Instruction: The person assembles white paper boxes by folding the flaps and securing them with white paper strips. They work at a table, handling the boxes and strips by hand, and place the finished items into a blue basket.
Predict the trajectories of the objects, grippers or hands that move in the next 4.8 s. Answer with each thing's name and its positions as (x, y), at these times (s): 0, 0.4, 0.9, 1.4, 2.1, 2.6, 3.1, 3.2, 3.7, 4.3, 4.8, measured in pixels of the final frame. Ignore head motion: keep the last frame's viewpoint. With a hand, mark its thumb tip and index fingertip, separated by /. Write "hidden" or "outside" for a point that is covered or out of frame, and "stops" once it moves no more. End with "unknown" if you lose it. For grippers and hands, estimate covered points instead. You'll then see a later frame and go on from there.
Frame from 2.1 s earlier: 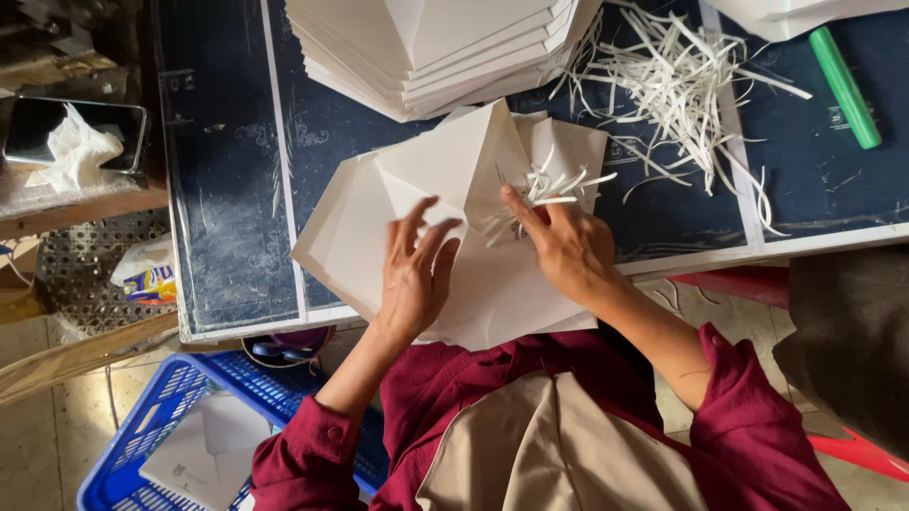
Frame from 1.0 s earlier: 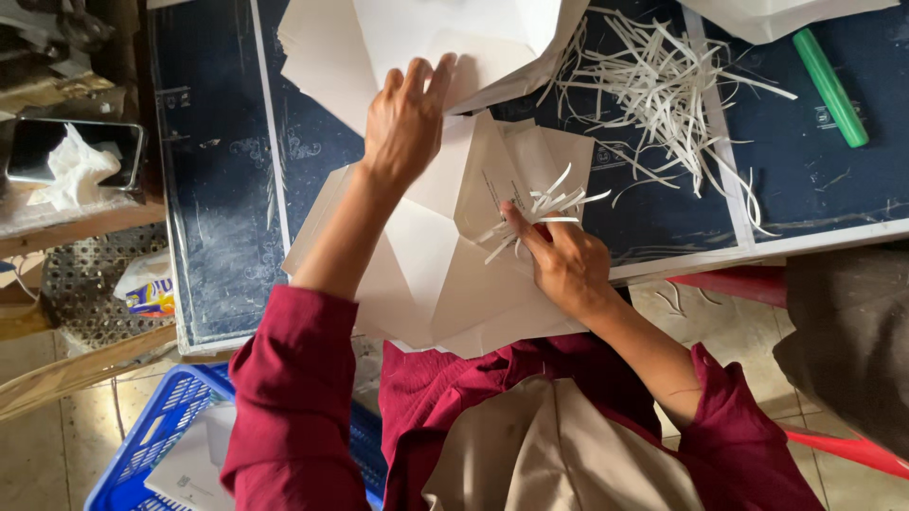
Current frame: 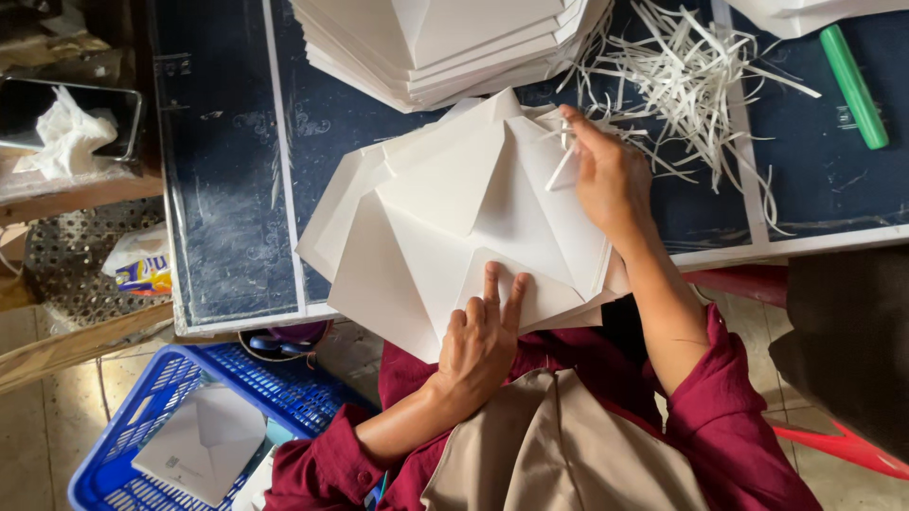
white paper envelope: (469, 238) (467, 206) (472, 213) (463, 218) (468, 229) (470, 229) hidden hidden hidden hidden hidden
white paper envelope: (438, 20) (438, 20) (438, 20) (438, 20) (458, 4) (463, 2) (489, 222) (474, 233) (453, 235) (451, 212) (446, 216)
small red cutter: hidden hidden hidden hidden (551, 214) (552, 213) hidden hidden hidden (603, 278) (596, 278)
small bunch of white paper strips: (571, 142) (612, 242) (668, 192) (605, 187) (577, 182) (584, 177) (569, 163) (566, 160) (554, 148) (601, 256) (598, 252)
left hand: (489, 331)/(524, 284) (455, 317)/(489, 260) (462, 309)/(493, 264) (486, 286)/(474, 220) (478, 91)/(492, 21) (508, 86)/outside (462, 305)/(530, 258) (465, 318)/(520, 279) (474, 321)/(516, 279) (447, 297)/(489, 258) (448, 288)/(486, 256)
right hand: (586, 152)/(562, 115) (624, 284)/(575, 269) (655, 234)/(618, 212) (565, 231)/(555, 190) (560, 219)/(534, 189) (558, 223)/(535, 189) (567, 209)/(557, 170) (589, 199)/(585, 158) (551, 179)/(531, 143) (608, 297)/(559, 282) (606, 296)/(554, 272)

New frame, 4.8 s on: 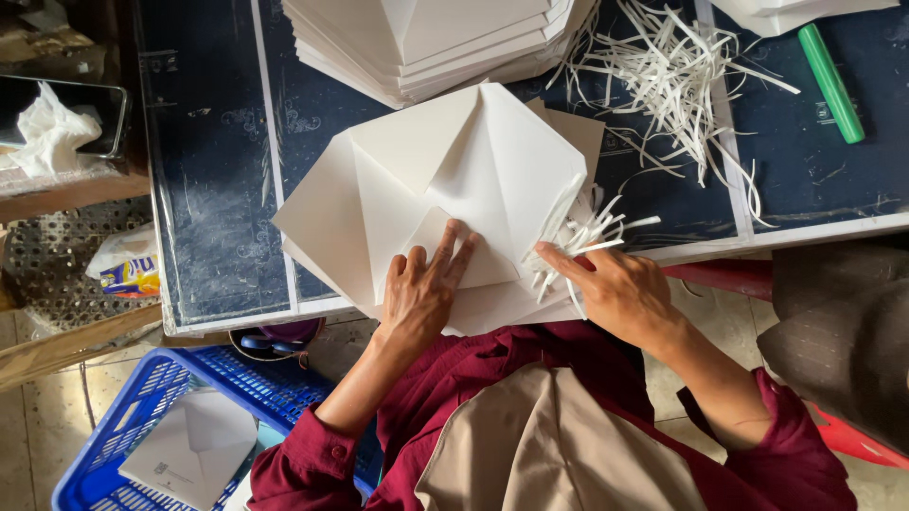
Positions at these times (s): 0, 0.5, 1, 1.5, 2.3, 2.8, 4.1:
white paper envelope: (433, 203) (430, 198) (425, 195) (421, 199) (416, 202) (444, 216) (453, 206)
small red cutter: (584, 264) (623, 200) (657, 142) (662, 136) (663, 137) (673, 150) (529, 197)
small bunch of white paper strips: (585, 238) (735, 83) (688, 99) (678, 94) (684, 87) (696, 93) hidden
left hand: (438, 279)/(474, 245) (419, 277)/(471, 243) (440, 275)/(471, 243) (436, 276)/(470, 243) (435, 278)/(469, 244) (431, 302)/(483, 261) (452, 165)/(442, 140)
right hand: (594, 282)/(542, 259) (714, 109)/(712, 64) (653, 149)/(668, 107) (654, 148)/(676, 105) (656, 146)/(675, 105) (641, 155)/(697, 101) (507, 225)/(512, 161)

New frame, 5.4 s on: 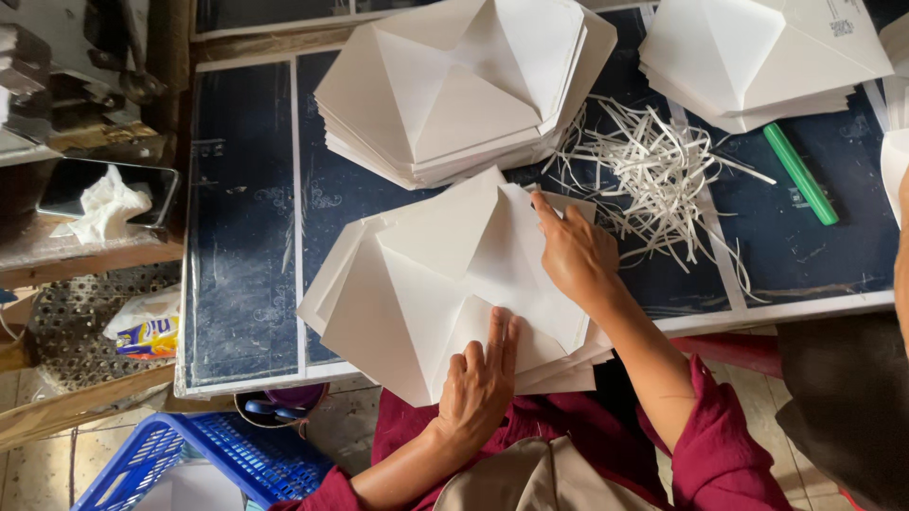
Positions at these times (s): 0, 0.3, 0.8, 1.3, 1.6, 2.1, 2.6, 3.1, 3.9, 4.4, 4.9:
white paper envelope: (462, 287) (464, 289) (760, 95) (761, 50) stops
white paper envelope: (452, 74) (452, 74) (452, 74) (452, 74) (455, 82) (482, 268) (472, 287) (453, 258) (454, 278) (454, 283) (429, 335)
white paper envelope: hidden hidden hidden hidden hidden (457, 76) (457, 76) (457, 76) (457, 76) (457, 76) (478, 209)
small red cutter: hidden hidden (817, 241) (747, 208) (709, 233) (723, 231) (555, 189) (593, 329) (554, 288) (532, 264) hidden
left hand: (483, 366)/(515, 327) (474, 367)/(514, 328) (488, 355)/(502, 314) (509, 187)/(500, 86) (478, 161)/(484, 95) (451, 366)/(523, 325) (471, 379)/(521, 339) (427, 338)/(463, 308) (499, 352)/(464, 259) (486, 183)/(458, 93) (436, 310)/(491, 262)
right hand: (547, 235)/(537, 201) (591, 199)/(596, 170) (877, 182)/(902, 167) (721, 205)/(725, 191) (685, 234)/(693, 217) (719, 242)/(724, 205) (571, 219)/(555, 183) (603, 346)/(555, 331) (579, 264)/(566, 244) (544, 282)/(510, 244) (547, 264)/(534, 226)

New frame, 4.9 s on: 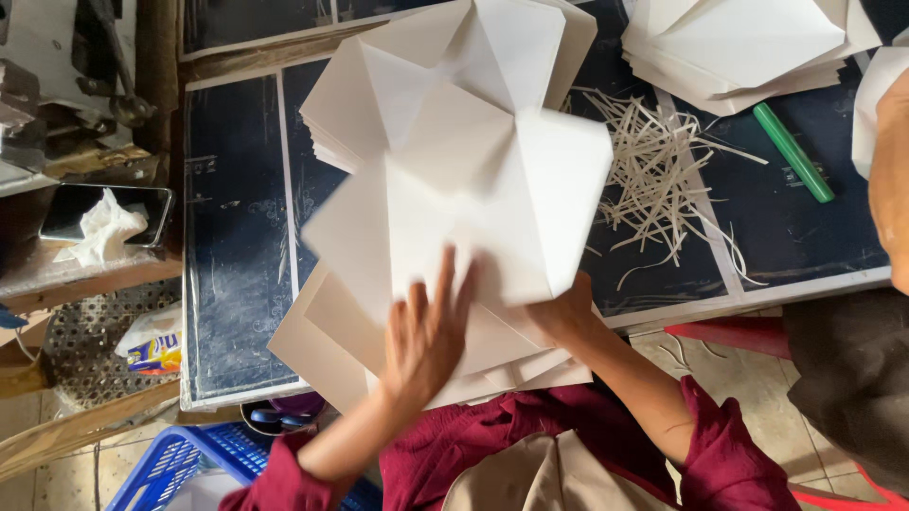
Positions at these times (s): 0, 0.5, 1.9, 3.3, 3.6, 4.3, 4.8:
white paper envelope: (457, 213) (443, 295) (435, 267) (453, 287) (435, 296) (450, 293) (443, 288)
small red cutter: hidden hidden (566, 324) (625, 223) (641, 230) (641, 230) (631, 219)
left hand: (425, 315)/(476, 265) (460, 377)/(475, 340) (433, 348)/(451, 317) (488, 361)/(458, 278) (484, 354)/(460, 275) (514, 259)/(506, 201) (390, 305)/(345, 257)
right hand: (536, 262)/(518, 226) (534, 245)/(516, 211) (584, 340)/(531, 326) (628, 216)/(639, 202) (489, 319)/(490, 267) (471, 394)/(479, 312) (603, 250)/(621, 227)

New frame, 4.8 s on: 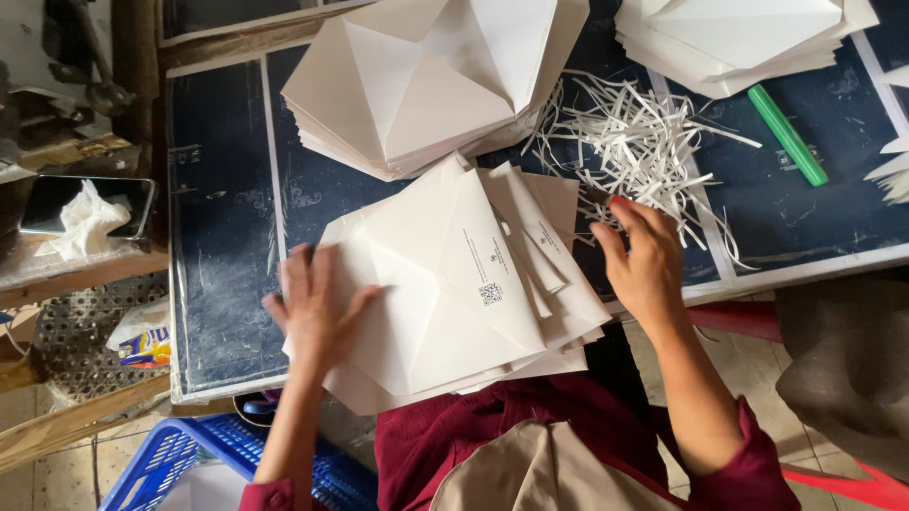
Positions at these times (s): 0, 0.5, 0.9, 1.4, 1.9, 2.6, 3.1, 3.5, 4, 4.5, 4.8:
stack of folded white envelopes: (447, 287) (453, 281) (468, 292) (458, 306) (460, 228) (419, 191) (374, 138) (469, 196) (489, 204) (471, 202) (478, 224)
small red cutter: (622, 204) (748, 148) stops
pile of white paper strips: (636, 145) (688, 119) (676, 115) stops
left hand: (380, 295)/(332, 247) (385, 294)/(330, 244) (419, 291)/(361, 227) (391, 291)/(346, 228) (380, 284)/(330, 181) (397, 301)/(357, 260) (375, 246)/(321, 211) (428, 257)/(370, 174) (419, 252)/(328, 166) (410, 230)/(357, 148) (418, 259)/(372, 231)
right hand: (594, 237)/(612, 213) (651, 202)/(676, 191) (563, 270)/(548, 229) (543, 327)/(576, 252) (542, 305)/(552, 248) (518, 305)/(527, 297) (634, 280)/(749, 112) (524, 265)/(541, 171) (578, 233)/(634, 158) (520, 240)/(538, 177) (539, 251)/(580, 205)

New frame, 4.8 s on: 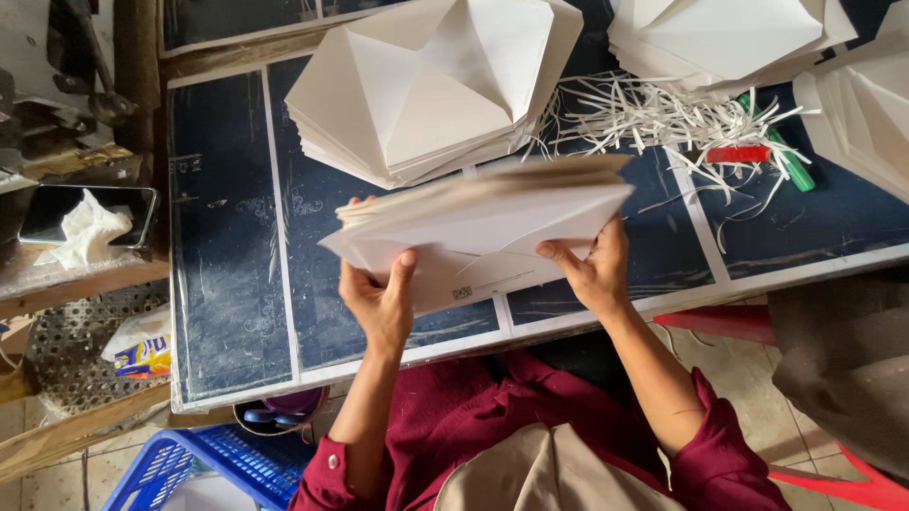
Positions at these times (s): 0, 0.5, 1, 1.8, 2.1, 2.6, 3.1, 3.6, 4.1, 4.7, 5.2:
stack of folded white envelopes: (480, 230) (473, 241) (480, 237) (412, 188) (310, 263) outside outside outside hidden hidden hidden
small red cutter: (737, 155) (737, 155) (737, 155) (737, 155) (737, 155) (737, 155) (737, 155) (737, 155) (737, 155) (653, 140) (594, 208)
left hand: (423, 264)/(377, 237) (439, 309)/(375, 233) (408, 296)/(391, 288) (336, 378)/(345, 286) (308, 368)/(313, 326) outside outside outside (207, 455)/(131, 463) (606, 255)/(573, 164) (575, 161)/(563, 117)
right hand: (540, 256)/(579, 211) (517, 291)/(543, 214) (530, 261)/(553, 257) (478, 249)/(488, 214) (421, 330)/(436, 276) (362, 345)/(373, 309) (364, 330)/(373, 303) (400, 348)/(403, 318) (591, 244)/(589, 239) (657, 158)/(673, 150) (586, 219)/(590, 207)

